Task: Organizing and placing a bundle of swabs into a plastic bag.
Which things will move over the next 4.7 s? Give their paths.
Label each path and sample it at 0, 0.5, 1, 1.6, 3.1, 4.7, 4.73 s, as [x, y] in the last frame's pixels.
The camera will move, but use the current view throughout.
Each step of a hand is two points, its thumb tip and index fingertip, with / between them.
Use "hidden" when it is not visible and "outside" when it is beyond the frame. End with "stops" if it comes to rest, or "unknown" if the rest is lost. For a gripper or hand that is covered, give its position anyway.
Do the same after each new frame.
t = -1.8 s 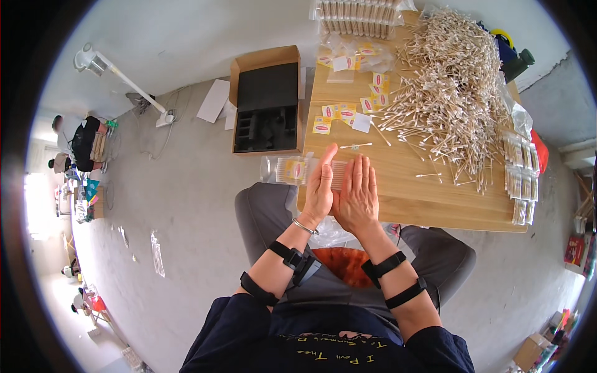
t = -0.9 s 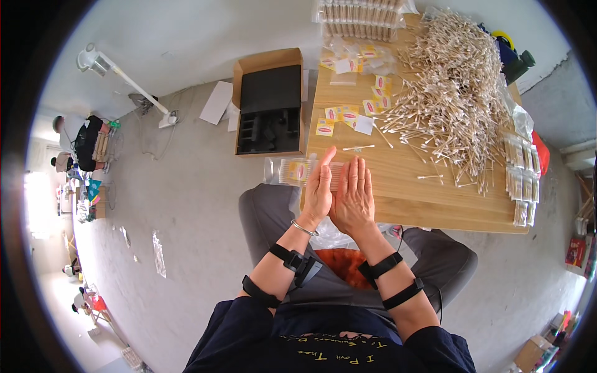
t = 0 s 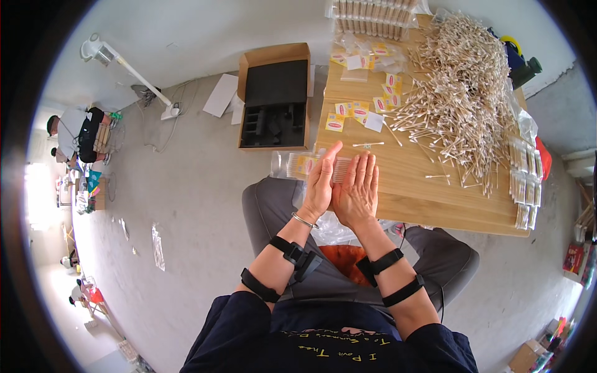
clear plastic bag with yellow label: [295, 165] [295, 165] [295, 166] [313, 167] [304, 166] [298, 165] [298, 165]
bundle of cotton swabs: [341, 170] [342, 170] [342, 172] [328, 168] [315, 167] [304, 165] [304, 165]
left hand: [326, 158]/[338, 144] [326, 159]/[337, 144] [330, 163]/[332, 145] [302, 159]/[299, 144] [286, 155]/[299, 140] [360, 160]/[359, 137] [359, 158]/[357, 135]
right hand: [335, 183]/[358, 156] [336, 186]/[355, 159] [335, 188]/[354, 160] [322, 188]/[343, 155] [332, 160]/[342, 136] [382, 159]/[378, 149] [382, 159]/[378, 149]

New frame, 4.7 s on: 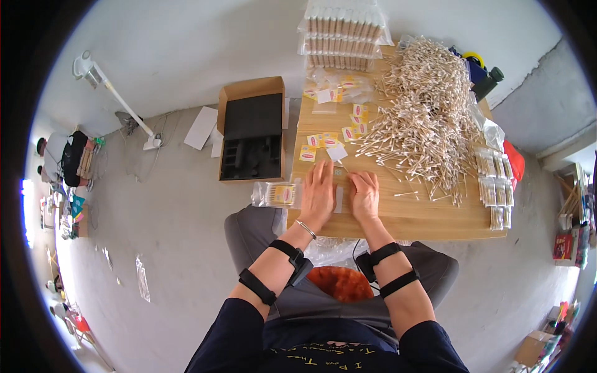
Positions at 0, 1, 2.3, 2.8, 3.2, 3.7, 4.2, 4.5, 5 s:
bundle of cotton swabs: hidden [348, 186] [352, 199] [352, 195] [351, 199] stops
left hand: [333, 185]/[330, 164] [347, 194]/[351, 173] [350, 210]/[347, 185] [351, 210]/[344, 184] [350, 211]/[343, 185] [351, 211]/[349, 193] [352, 212]/[350, 197] [353, 212]/[350, 196] [351, 211]/[347, 187]
right hand: [354, 184]/[349, 176] [406, 193]/[412, 186] [363, 201]/[356, 187] [365, 181]/[363, 177] [379, 179]/[379, 171] [376, 183]/[374, 173] [365, 178]/[364, 173] [386, 170]/[386, 163] [359, 194]/[352, 186]

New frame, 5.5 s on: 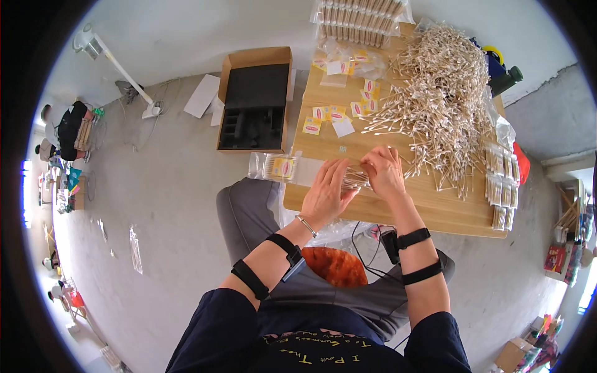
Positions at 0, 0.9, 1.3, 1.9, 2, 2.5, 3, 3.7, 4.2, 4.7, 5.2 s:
bundle of cotton swabs: [354, 177] [341, 173] [347, 177] [343, 175] [340, 176] [339, 175] [338, 176] [344, 176] [338, 176] [337, 176] [333, 175]
left hand: [355, 191]/[346, 161] [329, 170]/[327, 150] [327, 168]/[322, 148] [333, 166]/[329, 147] [331, 166]/[328, 147] [327, 166]/[330, 148] [324, 165]/[326, 146] [319, 162]/[327, 144] stops
right hand: [367, 165]/[363, 162] [334, 188]/[356, 156] [365, 178]/[379, 156] [356, 166]/[356, 153] [352, 167]/[350, 155] [354, 163]/[350, 153] [346, 168]/[345, 154] [352, 180]/[365, 157] [357, 168]/[359, 150] [352, 167]/[352, 148] [341, 179]/[341, 160]

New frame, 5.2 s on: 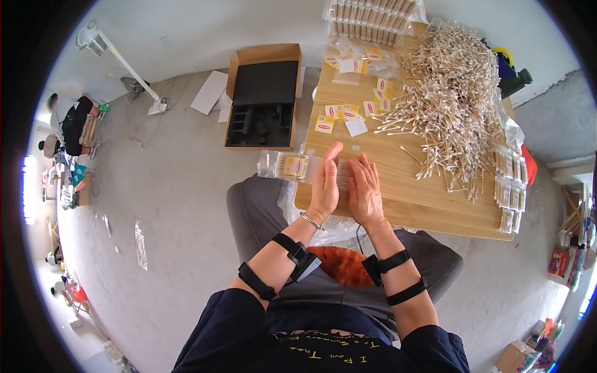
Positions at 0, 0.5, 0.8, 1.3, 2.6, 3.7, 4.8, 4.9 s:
left hand: [330, 160]/[338, 144] [329, 161]/[339, 145] [325, 158]/[336, 144] [334, 164]/[337, 149] [353, 207]/[348, 183] [357, 200]/[348, 177] [353, 191]/[348, 169] [352, 190]/[348, 168]
right hand: [352, 179]/[352, 160] [367, 164]/[364, 148] [359, 186]/[376, 159] [331, 202]/[357, 164] [344, 199]/[359, 162] stops

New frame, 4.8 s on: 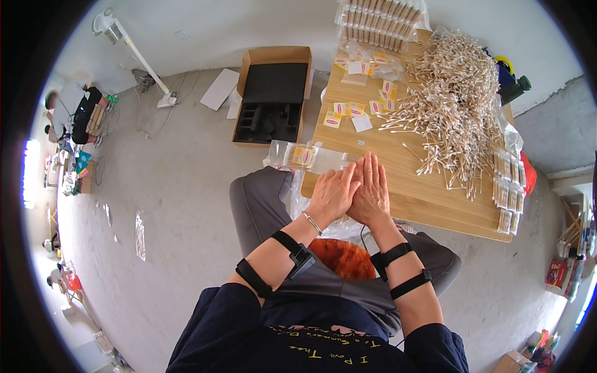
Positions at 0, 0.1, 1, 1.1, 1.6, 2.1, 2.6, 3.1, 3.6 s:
left hand: [357, 183]/[353, 162] [356, 182]/[353, 162] [351, 178]/[352, 160] [351, 177]/[352, 160] [348, 173]/[349, 158] [345, 165]/[345, 157] [346, 159]/[347, 154] [340, 160]/[343, 151] [342, 184]/[343, 169]
right hand: [345, 188]/[361, 157] [344, 189]/[362, 157] [338, 195]/[362, 158] [337, 197]/[361, 158] [332, 200]/[361, 158] [329, 201]/[362, 158] [332, 197]/[363, 159] [333, 193]/[363, 158] [341, 189]/[364, 158]

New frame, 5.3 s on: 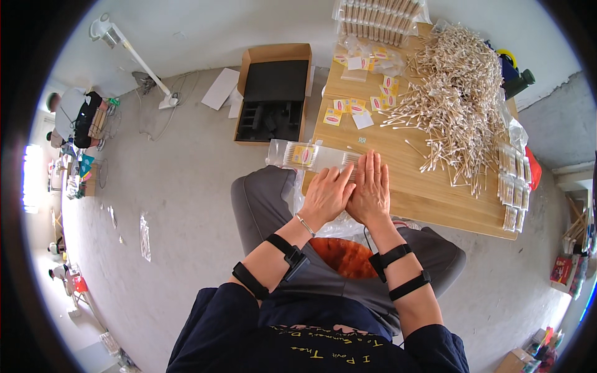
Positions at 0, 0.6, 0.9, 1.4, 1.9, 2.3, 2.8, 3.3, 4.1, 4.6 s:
left hand: [352, 185]/[350, 166] [349, 182]/[351, 160] [347, 180]/[351, 156] [347, 177]/[351, 156] [347, 177]/[351, 155] [346, 178]/[349, 149] [348, 175]/[348, 150] [338, 150]/[342, 134] [335, 147]/[343, 135] [333, 148]/[341, 135]

